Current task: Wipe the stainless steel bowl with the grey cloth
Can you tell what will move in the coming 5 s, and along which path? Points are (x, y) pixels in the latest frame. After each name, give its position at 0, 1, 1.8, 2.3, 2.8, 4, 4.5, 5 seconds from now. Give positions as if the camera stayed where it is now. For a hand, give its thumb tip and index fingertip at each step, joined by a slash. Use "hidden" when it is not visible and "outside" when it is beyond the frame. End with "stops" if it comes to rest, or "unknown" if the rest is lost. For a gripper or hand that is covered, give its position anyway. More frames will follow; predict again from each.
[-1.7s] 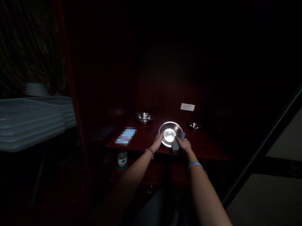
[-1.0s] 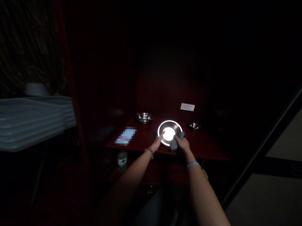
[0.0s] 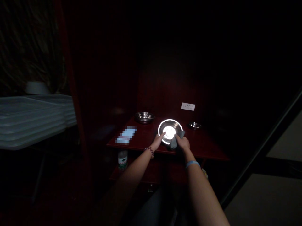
left hand: (165, 132)/(165, 131) (167, 136)/(167, 131) (171, 136)/(169, 130) unknown

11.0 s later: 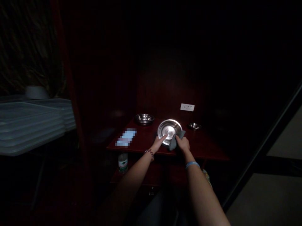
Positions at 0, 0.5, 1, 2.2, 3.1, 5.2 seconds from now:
right hand: (176, 135)/(179, 140) (176, 135)/(178, 140) (176, 135)/(179, 140) (176, 135)/(179, 140) (173, 135)/(175, 139) (172, 136)/(172, 140)

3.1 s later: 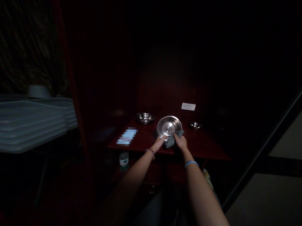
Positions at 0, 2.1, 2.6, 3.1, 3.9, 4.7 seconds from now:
right hand: (174, 134)/(175, 138) (173, 136)/(173, 140) (177, 134)/(179, 138) (178, 134)/(179, 138) (176, 134)/(179, 138) (178, 134)/(182, 139)

